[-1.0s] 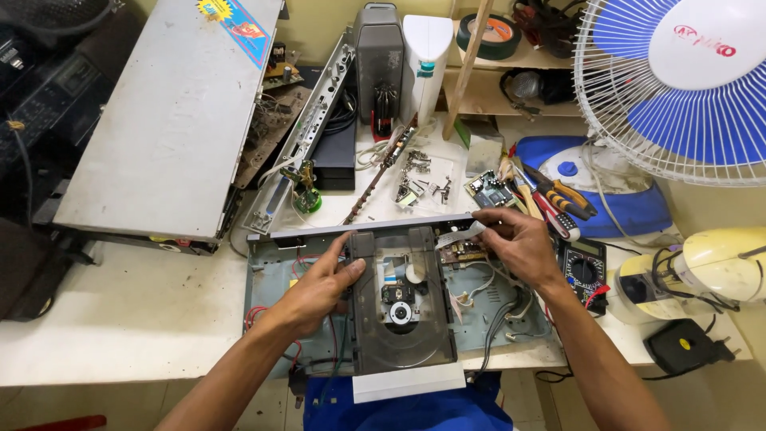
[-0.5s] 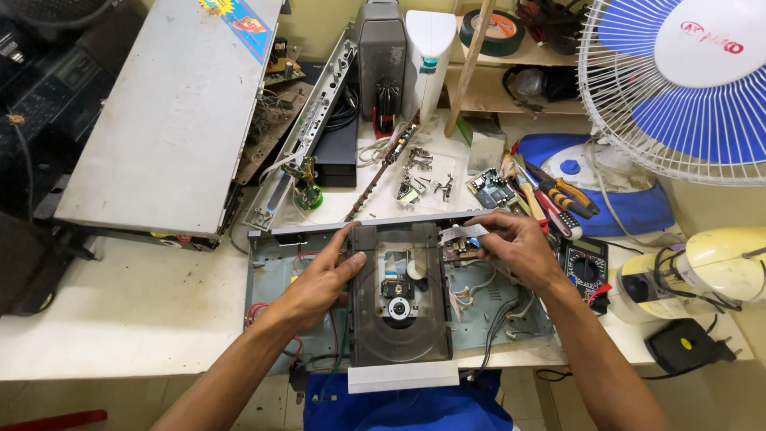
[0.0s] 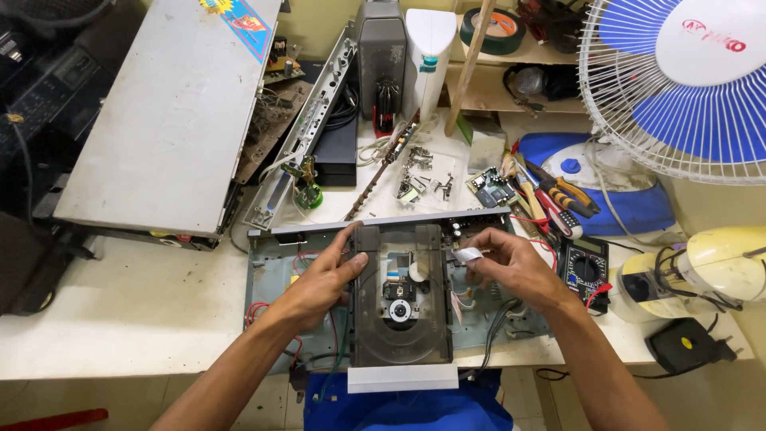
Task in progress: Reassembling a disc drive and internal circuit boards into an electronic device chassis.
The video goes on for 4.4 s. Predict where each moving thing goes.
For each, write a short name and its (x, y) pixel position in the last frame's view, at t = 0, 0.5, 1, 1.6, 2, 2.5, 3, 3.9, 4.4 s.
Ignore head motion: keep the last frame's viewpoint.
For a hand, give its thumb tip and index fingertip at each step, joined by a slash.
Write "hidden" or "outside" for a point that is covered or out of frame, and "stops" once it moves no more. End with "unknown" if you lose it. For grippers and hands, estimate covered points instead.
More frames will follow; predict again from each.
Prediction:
disc drive mechanism: (400, 305) (399, 319) (422, 322) (439, 292) (441, 292) (439, 292) (410, 299) (406, 304) (397, 298)
white ribbon cable: (467, 254) (457, 281) (469, 281) hidden hidden hidden hidden hidden (446, 260)
red and green wires: (339, 339) (339, 339) (339, 339) (339, 339) (349, 317) (342, 302) (315, 282) (324, 283) (317, 283)
left hand: (358, 255)/(355, 223) (352, 267)/(350, 235) (376, 272)/(366, 241) (385, 242)/(376, 228) (351, 288)/(373, 283) (344, 274)/(354, 276) (284, 258)/(291, 248) (344, 340)/(338, 328) (309, 343)/(330, 312)
right hand: (471, 265)/(468, 253) (456, 300)/(454, 266) (458, 298)/(463, 254) (477, 266)/(485, 227) (473, 266)/(483, 227) (471, 265)/(479, 229) (439, 270)/(447, 228) (432, 273)/(436, 234) (427, 271)/(439, 233)

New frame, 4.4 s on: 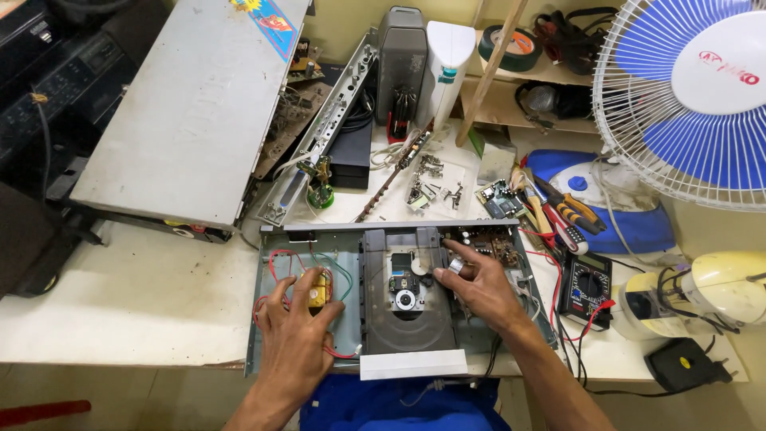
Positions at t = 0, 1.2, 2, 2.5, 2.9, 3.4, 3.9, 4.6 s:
white ribbon cable: (456, 265) hidden (452, 286) (467, 285) (467, 281) (462, 278) (459, 276) (447, 241)
red and green wires: (335, 278) (332, 281) (338, 257) stops
left hand: (315, 340)/(338, 309) (343, 336)/(351, 315) (344, 341)/(355, 292) (421, 351)/(416, 271) (434, 342)/(431, 265) (428, 316)/(431, 284) (422, 313)/(431, 289) (418, 311)/(426, 286)
right hand: (438, 274)/(449, 238) (439, 294)/(444, 269) (447, 292)/(444, 271) (490, 282)/(475, 262) (467, 289)/(472, 266) (469, 286)/(471, 270) (473, 288)/(464, 282) (460, 241)/(457, 236)

